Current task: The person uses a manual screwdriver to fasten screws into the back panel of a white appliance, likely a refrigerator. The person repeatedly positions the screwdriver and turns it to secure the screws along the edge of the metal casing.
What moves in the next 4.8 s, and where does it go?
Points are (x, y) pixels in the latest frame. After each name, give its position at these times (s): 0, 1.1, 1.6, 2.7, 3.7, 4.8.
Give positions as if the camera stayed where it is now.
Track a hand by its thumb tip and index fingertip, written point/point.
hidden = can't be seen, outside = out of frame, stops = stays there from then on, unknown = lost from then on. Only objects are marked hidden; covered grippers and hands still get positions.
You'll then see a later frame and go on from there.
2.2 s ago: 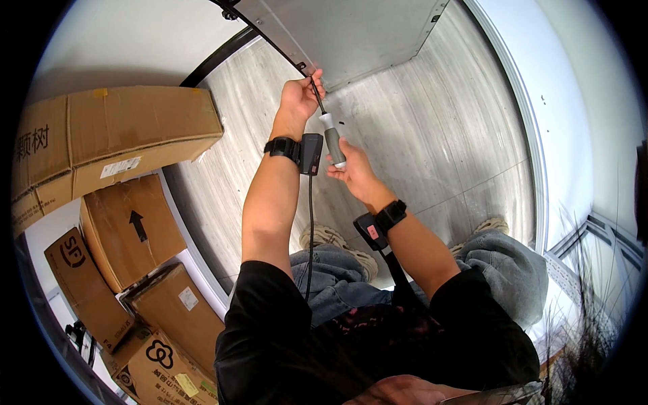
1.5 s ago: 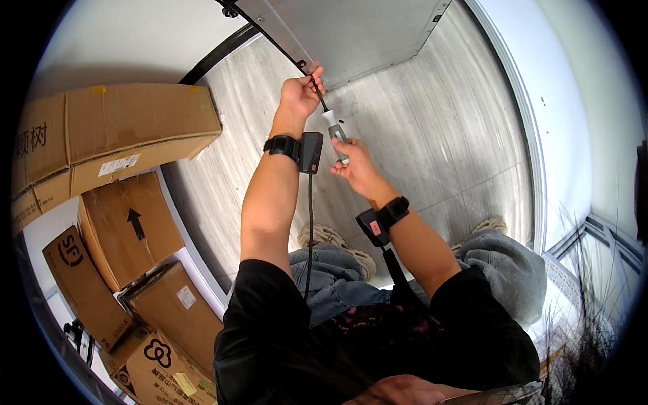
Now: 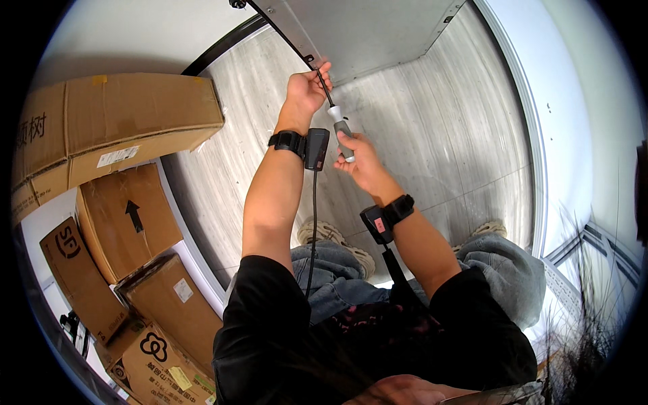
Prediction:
grey-handled screwdriver: (337, 116) (424, 90) (547, 133) (499, 107) (453, 105) (477, 113)
small metal screw: hidden hidden (528, 100) (453, 64) (393, 77) (417, 85)
left hand: (313, 71)/(324, 62) (369, 71)/(370, 68) (529, 102)/(525, 95) (451, 60)/(452, 61) (387, 77)/(389, 73) (417, 84)/(420, 75)
right hand: (346, 127)/(340, 139) (436, 108)/(422, 109) (548, 147)/(546, 144) (508, 124)/(505, 115) (468, 122)/(465, 112) (487, 129)/(488, 118)

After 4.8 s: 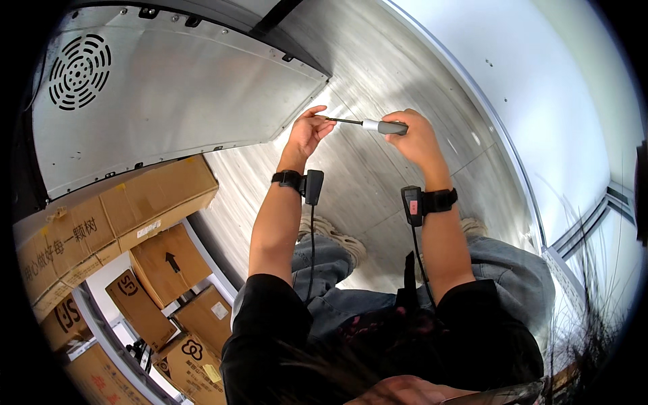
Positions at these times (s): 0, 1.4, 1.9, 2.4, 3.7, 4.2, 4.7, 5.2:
grey-handled screwdriver: (371, 125) (355, 114) (358, 111) (363, 112) (376, 111) stops
small metal screw: (324, 118) (331, 81) (335, 80) (335, 77) (348, 77) stops
left hand: (322, 118)/(325, 107) (328, 81)/(332, 81) (332, 80)/(336, 81) (333, 80)/(340, 79) (345, 78)/(353, 78) stops
right hand: (390, 135)/(387, 123) (360, 128)/(369, 126) (364, 125)/(371, 124) (371, 127)/(382, 123) (392, 125)/(398, 127) (392, 125)/(393, 129) (387, 132)/(388, 137) (386, 129)/(390, 136)

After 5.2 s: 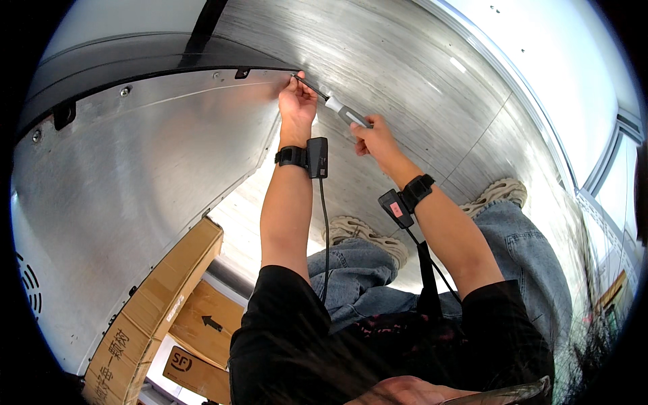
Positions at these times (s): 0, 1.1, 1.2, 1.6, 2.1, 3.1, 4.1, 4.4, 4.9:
grey-handled screwdriver: (335, 105) (338, 104) (338, 103) (335, 104) (338, 102) (339, 102) (336, 101) (354, 101) (476, 82)
left hand: (290, 78)/(298, 73) (293, 77)/(302, 72) (293, 78)/(303, 72) (294, 78)/(301, 73) (294, 78)/(301, 74) (297, 78)/(302, 73) (293, 79)/(301, 73) (300, 77)/(305, 73) (435, 13)/(429, 7)
right hand: (352, 120)/(361, 122) (361, 114)/(365, 123) (361, 114)/(364, 124) (361, 117)/(362, 127) (364, 112)/(366, 121) (368, 107)/(363, 123) (365, 109)/(363, 126) (383, 114)/(377, 125) (492, 113)/(479, 103)

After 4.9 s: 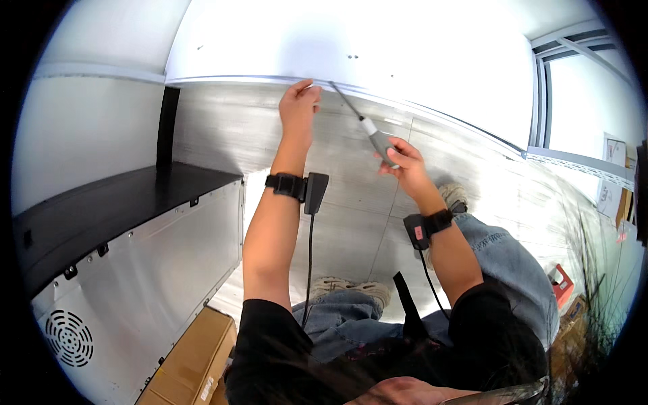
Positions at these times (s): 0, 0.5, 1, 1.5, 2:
grey-handled screwdriver: (370, 127) (410, 126) (347, 141) (282, 172) (281, 215)
small metal screw: (349, 57) (350, 56) (294, 111) (223, 183) (255, 233)
left hand: (314, 88)/(310, 83) (344, 60)/(342, 56) (288, 106)/(293, 105) (227, 179)/(228, 175) (256, 230)/(258, 225)
right hand: (391, 145)/(381, 141) (424, 150)/(413, 144) (371, 156)/(366, 144) (309, 172)/(302, 164) (300, 205)/(291, 196)

